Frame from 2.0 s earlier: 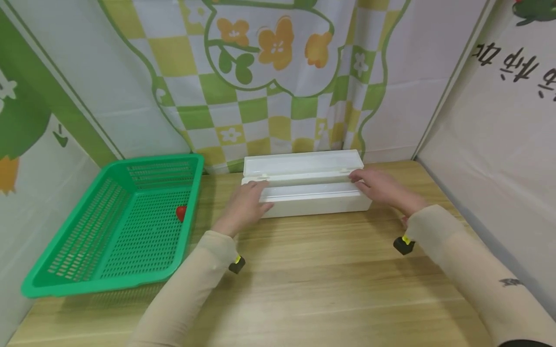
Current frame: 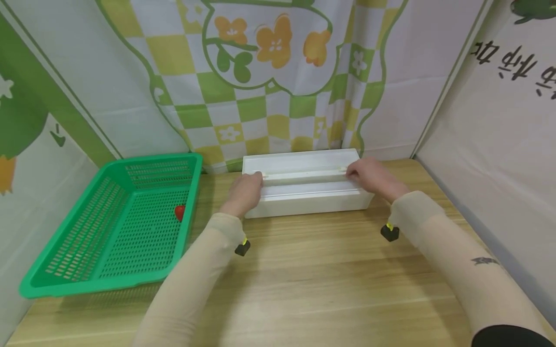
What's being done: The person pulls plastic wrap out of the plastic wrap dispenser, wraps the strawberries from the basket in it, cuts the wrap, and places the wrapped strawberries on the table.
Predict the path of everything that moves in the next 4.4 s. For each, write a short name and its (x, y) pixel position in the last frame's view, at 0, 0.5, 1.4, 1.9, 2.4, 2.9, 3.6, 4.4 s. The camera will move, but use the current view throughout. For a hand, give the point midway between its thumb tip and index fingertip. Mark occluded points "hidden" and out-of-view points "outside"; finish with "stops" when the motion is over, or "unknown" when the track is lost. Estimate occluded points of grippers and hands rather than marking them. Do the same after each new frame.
clear plastic wrap sheet: (304, 187) (305, 185) (306, 171) (306, 163) (306, 151) (308, 136) (311, 118) (312, 107)
left hand: (252, 186) (252, 180) (249, 160) (244, 144) (241, 121) (236, 91) (230, 47) (222, 20)
right hand: (339, 177) (341, 174) (349, 152) (354, 133) (361, 112) (370, 81) (389, 39) (402, 11)

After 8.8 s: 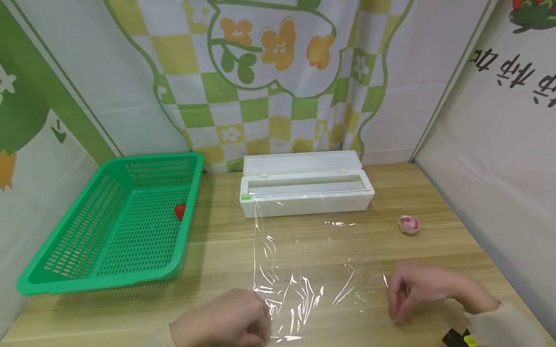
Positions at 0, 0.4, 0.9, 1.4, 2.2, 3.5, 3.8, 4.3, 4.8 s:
left hand: (250, 341) (247, 338) (243, 343) outside (232, 293) (179, 201) (182, 205) (181, 208) (181, 211)
right hand: (386, 313) (388, 323) (392, 327) (394, 327) (391, 326) (391, 323) stops

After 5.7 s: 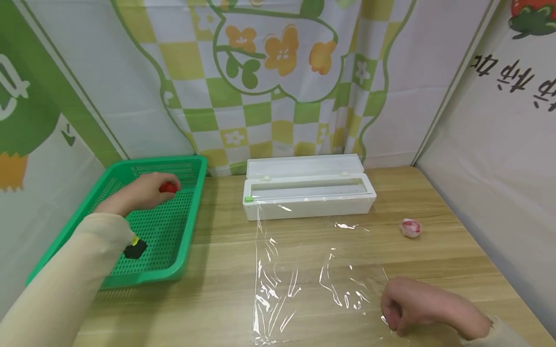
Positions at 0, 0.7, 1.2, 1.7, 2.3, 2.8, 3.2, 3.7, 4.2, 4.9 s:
small red strawberry: (169, 188) (205, 183) (235, 200) (258, 217) (281, 235) (297, 247) (308, 257) (321, 274) (325, 290) (327, 297)
left hand: (174, 193) (211, 186) (239, 204) (261, 221) (282, 241) (295, 255) (307, 263) (317, 276) (321, 293) (323, 300)

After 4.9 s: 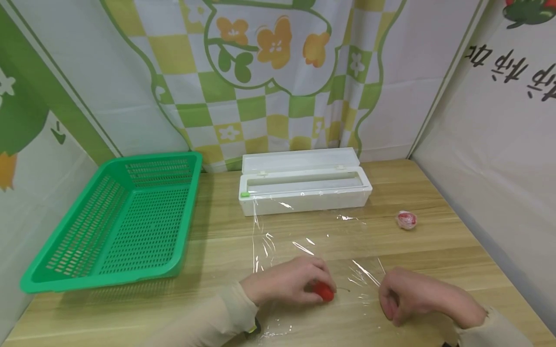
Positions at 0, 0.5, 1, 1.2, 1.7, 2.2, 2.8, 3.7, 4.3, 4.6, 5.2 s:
right hand: (384, 315) (384, 316) (385, 315) (388, 315) (386, 317) (378, 318) (345, 326) (334, 293) (330, 285) stops

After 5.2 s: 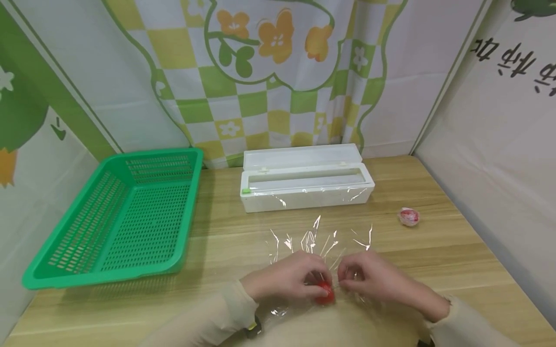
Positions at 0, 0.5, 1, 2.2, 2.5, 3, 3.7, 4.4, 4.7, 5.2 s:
left hand: (320, 288) (319, 287) (318, 288) (318, 291) (319, 290) (319, 291) (319, 289) (318, 290) (314, 284) (291, 299)
right hand: (333, 281) (341, 287) (355, 295) (378, 278) (379, 274) (383, 262) (325, 280) (314, 291) stops

